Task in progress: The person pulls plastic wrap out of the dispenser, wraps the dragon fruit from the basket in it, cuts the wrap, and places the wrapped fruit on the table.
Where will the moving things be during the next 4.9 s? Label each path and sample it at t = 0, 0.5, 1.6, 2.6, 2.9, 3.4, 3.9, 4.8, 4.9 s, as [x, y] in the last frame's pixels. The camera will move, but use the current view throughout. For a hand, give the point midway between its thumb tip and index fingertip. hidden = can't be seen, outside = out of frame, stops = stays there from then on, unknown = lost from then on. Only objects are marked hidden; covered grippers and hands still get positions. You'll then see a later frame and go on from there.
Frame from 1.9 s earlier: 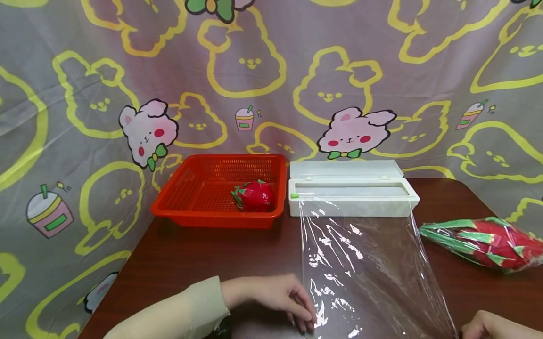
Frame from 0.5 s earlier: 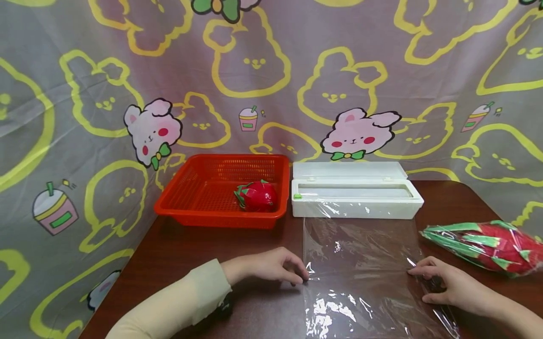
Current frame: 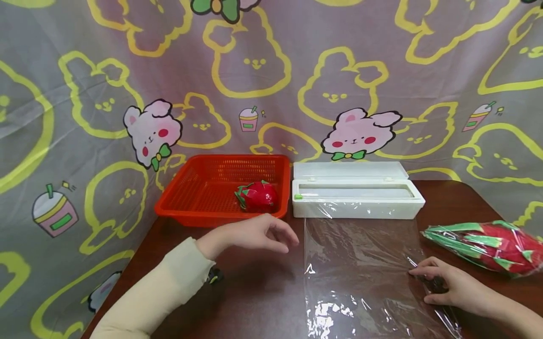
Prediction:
red dragon fruit with green tips: [258, 196] [258, 196] [258, 196] [260, 195] [260, 195] [260, 194] [260, 189] [262, 169] [263, 166]
left hand: [293, 249] [278, 208] [262, 189] [263, 196] [263, 196] [263, 194] [263, 189] [264, 165] [266, 164]

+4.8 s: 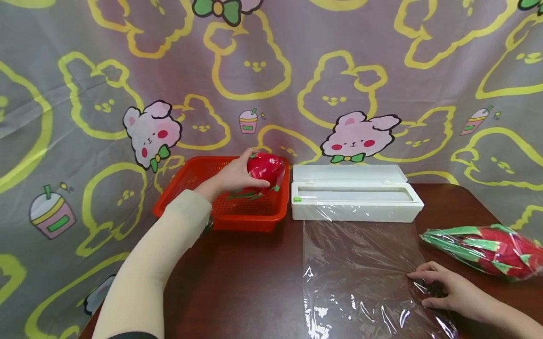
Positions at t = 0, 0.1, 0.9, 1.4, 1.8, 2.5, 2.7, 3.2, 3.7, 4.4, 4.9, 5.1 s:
red dragon fruit with green tips: [262, 170] [263, 167] [304, 174] [336, 197] [359, 217] [378, 242] [374, 248] [370, 253] [368, 253] stops
left hand: [264, 167] [266, 166] [307, 173] [339, 195] [362, 217] [383, 242] [381, 244] [377, 251] [372, 245] [322, 278] [310, 336] [309, 335]
right hand: [416, 293] [416, 293] [416, 292] [416, 293] [416, 292] [416, 292] [416, 293] [417, 292] [421, 288] [446, 327] outside outside

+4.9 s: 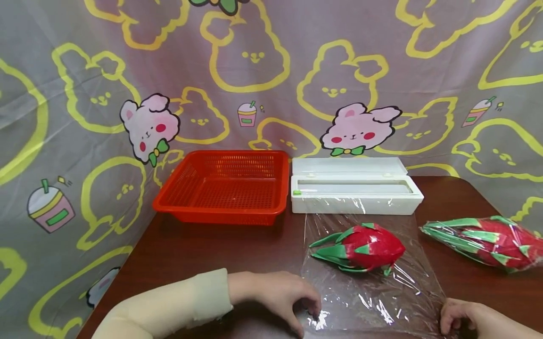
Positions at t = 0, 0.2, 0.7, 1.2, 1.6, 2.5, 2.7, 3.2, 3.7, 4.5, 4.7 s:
clear plastic wrap sheet: [369, 270] [369, 270] [369, 268] [370, 266] [370, 258] [364, 240] stops
left hand: [309, 328] [308, 326] [312, 326] [310, 314] [310, 296] [324, 231] [330, 223] [341, 221] [351, 228] [351, 228] [346, 223]
right hand: outside outside [452, 331] [451, 323] [454, 300] [411, 228] [398, 223] [379, 224] [380, 223] [376, 225] [376, 224]

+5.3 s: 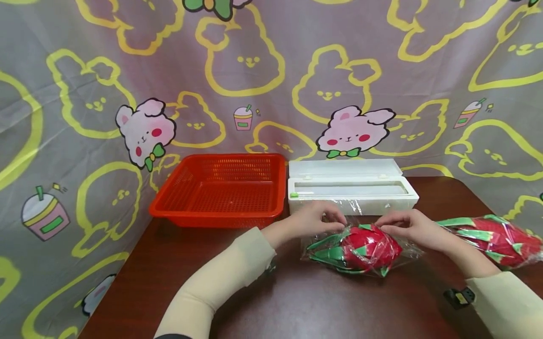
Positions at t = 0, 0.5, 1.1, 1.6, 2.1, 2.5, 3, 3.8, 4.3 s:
red dragon fruit with green tips: [361, 249] [361, 249] [362, 248] [362, 246] [358, 239] [356, 237] [354, 234] [355, 228] [354, 225]
clear plastic wrap sheet: [361, 241] [362, 241] [362, 240] [362, 240] [360, 235] [358, 233] [357, 231] [356, 227] [357, 224]
left hand: [345, 229] [359, 260] [362, 259] [360, 252] [355, 233] [353, 226] [353, 221] [349, 231] [348, 224]
right hand: [378, 229] [377, 230] [376, 231] [376, 229] [378, 218] [373, 228] [369, 231] [367, 225] [367, 219]

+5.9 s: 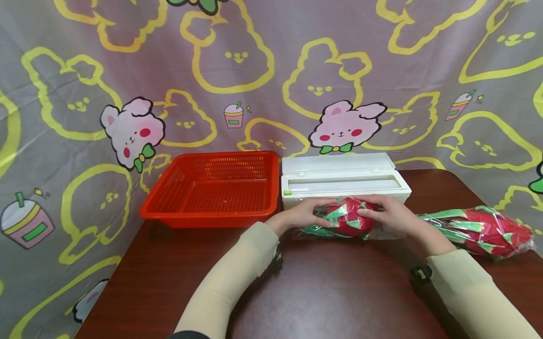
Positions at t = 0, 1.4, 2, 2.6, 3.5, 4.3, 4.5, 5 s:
left hand: [336, 213] [309, 219] [316, 221] [314, 218] [354, 213] stops
right hand: [356, 206] [358, 208] [358, 208] [357, 209] [358, 210] [396, 215] [402, 226] [392, 216]

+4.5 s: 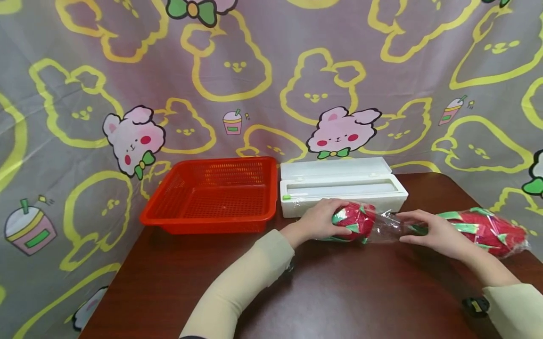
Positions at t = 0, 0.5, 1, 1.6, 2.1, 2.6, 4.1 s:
left hand: [351, 218] [351, 218] [350, 218] [352, 218] [354, 216] [354, 214] [334, 217]
right hand: [398, 228] [389, 218] [381, 210] [373, 212] [362, 217] stops

